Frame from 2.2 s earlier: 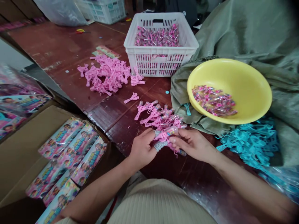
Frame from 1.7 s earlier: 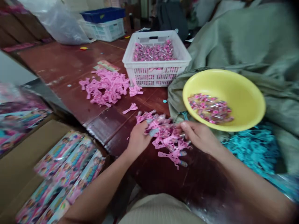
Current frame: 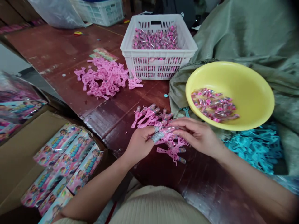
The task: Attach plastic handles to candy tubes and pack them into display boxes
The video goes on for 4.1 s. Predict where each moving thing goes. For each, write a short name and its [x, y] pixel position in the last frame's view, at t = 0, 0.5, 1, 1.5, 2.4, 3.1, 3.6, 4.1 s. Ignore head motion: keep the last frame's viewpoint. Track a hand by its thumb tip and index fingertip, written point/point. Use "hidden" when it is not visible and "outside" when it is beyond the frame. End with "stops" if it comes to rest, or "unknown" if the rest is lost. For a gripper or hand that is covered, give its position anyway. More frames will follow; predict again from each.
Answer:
pink plastic handle: [162, 131] [148, 125] [159, 128] [164, 134] [145, 108] hidden hidden hidden
clear candy tube with pink cap: [170, 129] [153, 119] [164, 122] [164, 129] [152, 105] hidden hidden hidden
clear candy tube with pink cap: hidden hidden hidden [178, 136] [153, 110] hidden hidden hidden
left hand: [160, 135]/[161, 141] [147, 129]/[147, 134] [163, 134]/[159, 133] [170, 141]/[169, 136] [158, 127]/[155, 111] [133, 96]/[133, 91] [96, 129]/[100, 115] [98, 119]/[99, 111]
right hand: [174, 132]/[168, 125] [194, 106]/[193, 101] [199, 104]/[201, 103] [177, 143]/[172, 135] [206, 112]/[204, 110] [205, 101]/[205, 98] unknown

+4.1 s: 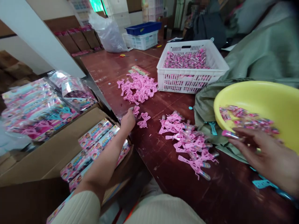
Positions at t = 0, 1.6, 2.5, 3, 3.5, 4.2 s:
pink plastic handle: [136, 111] [189, 145] [178, 138] [172, 140] [175, 138] hidden
clear candy tube with pink cap: [232, 136] [199, 149] [180, 132] [174, 134] [176, 132] hidden
left hand: [133, 117]/[134, 111] [179, 148]/[184, 154] [184, 145]/[181, 140] [178, 148]/[176, 144] [181, 146]/[179, 140] unknown
right hand: [232, 144]/[229, 134] [200, 154]/[195, 148] [245, 138]/[238, 137] unknown

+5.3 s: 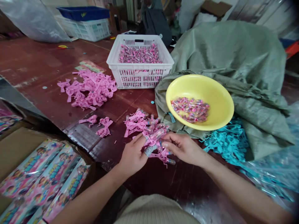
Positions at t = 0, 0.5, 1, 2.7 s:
pink plastic handle: [152, 139] [140, 119] hidden hidden
pink plastic handle: [104, 126] [104, 126] [105, 127] [136, 139]
clear candy tube with pink cap: [159, 133] [147, 114] hidden hidden
left hand: [148, 146]/[151, 146] [144, 129]/[141, 128] [105, 132]/[103, 129] [139, 147]/[137, 141]
right hand: [164, 145]/[166, 147] [178, 122]/[177, 115] unknown

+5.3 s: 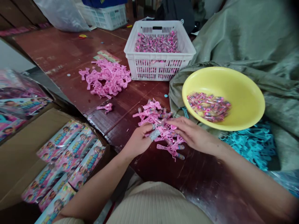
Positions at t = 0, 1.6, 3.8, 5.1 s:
pink plastic handle: [106, 108] [106, 108] [154, 129] [161, 135]
clear candy tube with pink cap: hidden hidden [169, 127] [167, 134]
right hand: [177, 132]/[167, 123] [202, 104]/[204, 103] [175, 131]/[171, 121] [172, 140]/[166, 133]

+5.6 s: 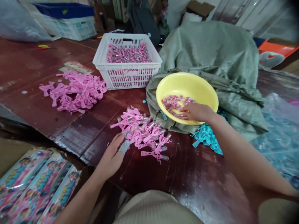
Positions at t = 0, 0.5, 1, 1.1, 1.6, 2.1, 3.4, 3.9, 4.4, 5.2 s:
pink plastic handle: [127, 137] [128, 143] [133, 145] [132, 145] [129, 145] [125, 127] hidden hidden hidden hidden
bunch of pink plastic handles: hidden hidden hidden hidden hidden hidden [89, 120] [101, 137] [91, 143] [87, 141]
clear candy tube with pink cap: hidden hidden [151, 141] [149, 142] [145, 140] hidden hidden hidden hidden hidden
left hand: [128, 143]/[131, 145] [138, 144]/[136, 143] [143, 147]/[144, 145] [142, 149]/[143, 146] [135, 147]/[133, 149] [133, 135]/[130, 128] [92, 125]/[85, 118] [93, 142]/[91, 131] [96, 141]/[98, 131] [132, 151]/[140, 147]
right hand: [179, 114]/[178, 113] [179, 115]/[176, 110] [151, 146]/[145, 139] [149, 148]/[144, 141] [142, 146]/[141, 140] [143, 149]/[143, 129] unknown

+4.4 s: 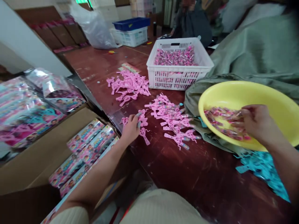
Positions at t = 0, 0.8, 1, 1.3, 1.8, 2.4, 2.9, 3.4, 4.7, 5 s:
pink plastic handle: hidden [174, 140] [172, 141] [175, 138] [167, 138] [175, 142] [176, 135] [179, 133] hidden hidden
pink plastic handle: hidden hidden hidden hidden hidden hidden hidden [142, 134] [178, 135] [168, 128]
clear candy tube with pink cap: hidden [181, 138] [178, 139] [186, 141] [169, 130] [178, 134] hidden hidden hidden hidden
clear candy tube with pink cap: hidden hidden hidden hidden hidden hidden hidden hidden [185, 133] [169, 121]
left hand: [138, 125]/[141, 117] [169, 142]/[177, 141] [164, 144]/[175, 140] [165, 141]/[173, 138] [173, 142]/[171, 141] [180, 147]/[179, 144] [177, 143]/[174, 131] [144, 124]/[143, 120] [170, 137]/[177, 133] [171, 133]/[169, 129]

